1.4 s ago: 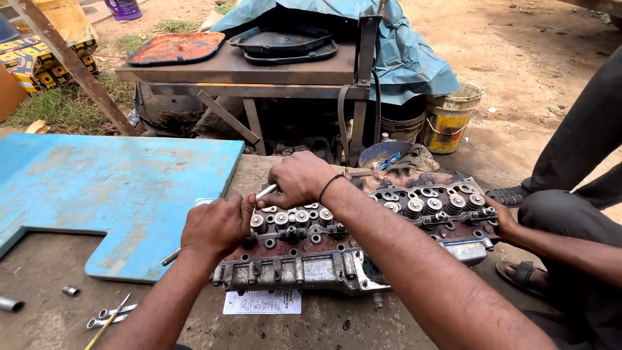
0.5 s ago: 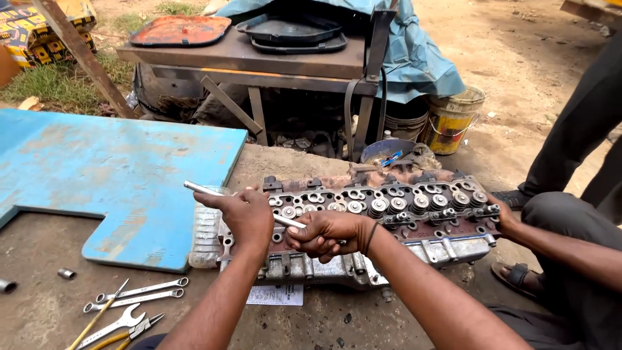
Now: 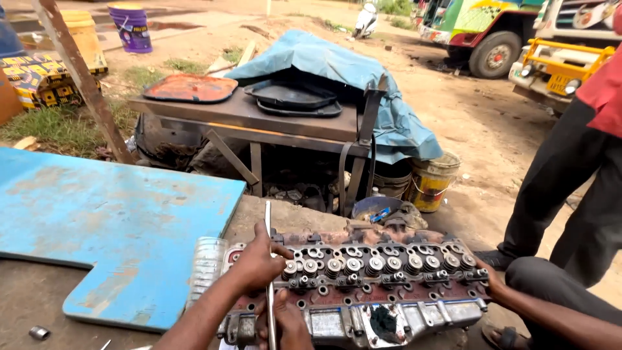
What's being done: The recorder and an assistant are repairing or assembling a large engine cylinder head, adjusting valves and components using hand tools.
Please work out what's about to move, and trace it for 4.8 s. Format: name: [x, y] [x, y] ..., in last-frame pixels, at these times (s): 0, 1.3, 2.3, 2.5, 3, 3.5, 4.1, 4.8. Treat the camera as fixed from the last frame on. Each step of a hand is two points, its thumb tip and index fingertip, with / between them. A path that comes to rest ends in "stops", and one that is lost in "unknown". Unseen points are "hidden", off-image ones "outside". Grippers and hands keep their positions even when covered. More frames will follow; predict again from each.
steel T-handle socket wrench: [269, 272] [250, 264] [264, 258] [254, 257] [246, 285] [246, 283] [235, 269] [218, 259]
left hand: [279, 265]/[260, 222] [264, 297]/[240, 282] [262, 297]/[249, 275] [235, 295]/[226, 270] [233, 259]/[236, 285] [227, 324]/[232, 328] [226, 297]/[203, 306] [196, 272]/[179, 265]
right hand: [294, 285]/[270, 295] [254, 258]/[253, 224] [272, 251]/[296, 225] [277, 265]/[303, 244] [270, 281]/[278, 270] [257, 271]/[251, 264] [245, 269]/[256, 251] [227, 280]/[252, 256]

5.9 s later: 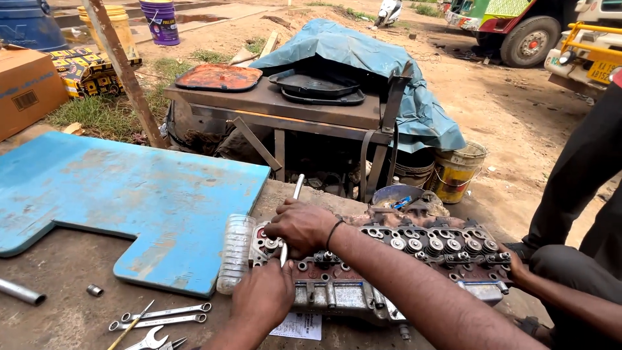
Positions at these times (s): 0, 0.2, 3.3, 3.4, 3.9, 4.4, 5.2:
steel T-handle socket wrench: [286, 243] [283, 240] outside stops
stained cloth rag: hidden hidden hidden hidden [404, 254] [447, 314] [411, 257]
left hand: [291, 264]/[278, 271] [281, 268]/[269, 274] [267, 275]/[324, 250] [293, 284]/[342, 265] [285, 278]/[347, 258] [373, 318]/[411, 334] [374, 319]/[416, 332]

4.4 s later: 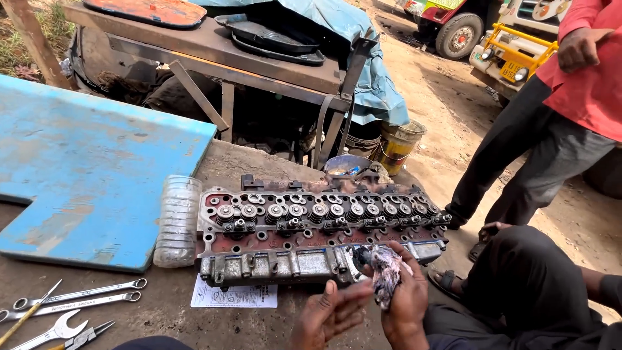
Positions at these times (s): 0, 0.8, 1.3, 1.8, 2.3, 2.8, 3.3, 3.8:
stained cloth rag: [385, 274] [361, 224] [331, 223] [340, 227] [356, 223] [375, 220] [417, 209] [416, 213]
left hand: [324, 284]/[358, 295] [322, 283]/[360, 293] [336, 279]/[354, 310] [344, 280]/[357, 308] [350, 282]/[362, 300] [346, 293]/[353, 313] [368, 313]/[357, 313] [320, 262]/[281, 238]
right hand: [395, 260]/[386, 241] [353, 234]/[350, 231] [340, 224]/[342, 215] [347, 227]/[353, 217] [354, 217]/[367, 222] [383, 214]/[389, 210] [403, 191]/[408, 202] [418, 226]/[419, 215]

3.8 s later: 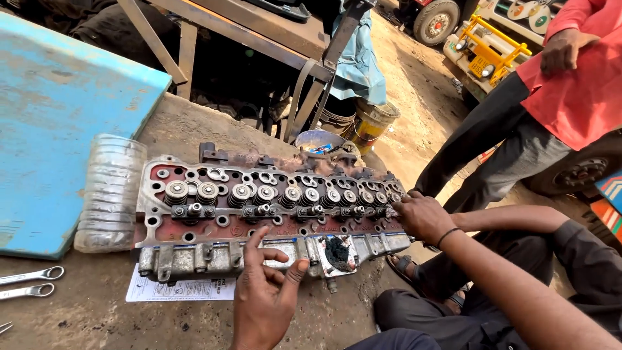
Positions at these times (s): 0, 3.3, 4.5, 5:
stained cloth rag: [396, 207] [337, 293] outside outside
right hand: [396, 221]/[397, 210] [363, 267]/[334, 271] outside outside

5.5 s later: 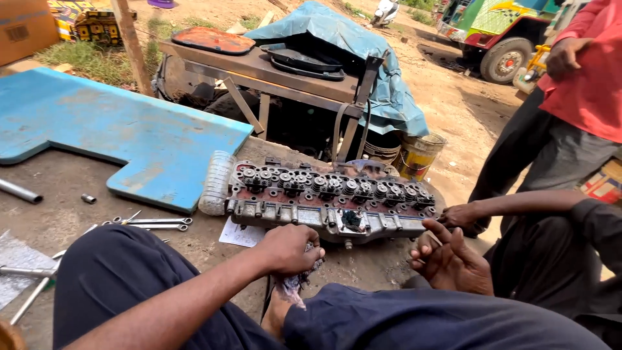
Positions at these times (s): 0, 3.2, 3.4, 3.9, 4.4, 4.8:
stained cloth rag: [295, 278] [195, 195] [246, 145] [295, 236] [296, 240] [291, 241]
left hand: [318, 257]/[313, 250] [203, 193]/[209, 178] [255, 151]/[295, 107] [330, 246]/[332, 229] [332, 244]/[341, 222] [322, 236]/[326, 222]
right hand: [466, 245]/[429, 236] [448, 319]/[444, 297] [430, 243]/[422, 221] [341, 261]/[332, 230] [346, 263]/[333, 228] [343, 267]/[331, 234]

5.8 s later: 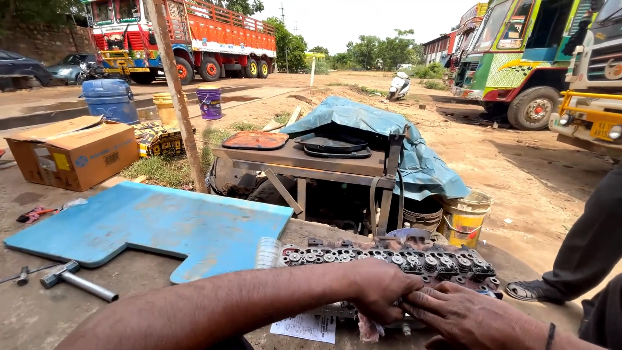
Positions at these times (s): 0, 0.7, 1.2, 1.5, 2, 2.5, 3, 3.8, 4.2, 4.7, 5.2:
stained cloth rag: [368, 326] [368, 319] [368, 316] [367, 314] [367, 310] [367, 310] [369, 326] [367, 332] stops
left hand: [394, 318]/[408, 296] [396, 306]/[403, 291] [394, 300]/[398, 283] [390, 294]/[393, 285] [396, 303]/[396, 288] [393, 295]/[401, 275] [398, 305]/[402, 290] [397, 311]/[399, 294] [394, 312]/[399, 293] stops
right hand: [430, 347]/[407, 309] [428, 332]/[405, 304] [430, 317]/[396, 296] [419, 311]/[391, 287] [430, 327]/[399, 290] [420, 311]/[391, 283] [427, 327]/[401, 301] [426, 337]/[397, 305] [424, 334]/[396, 305] [444, 333]/[393, 305] [444, 335]/[395, 306]

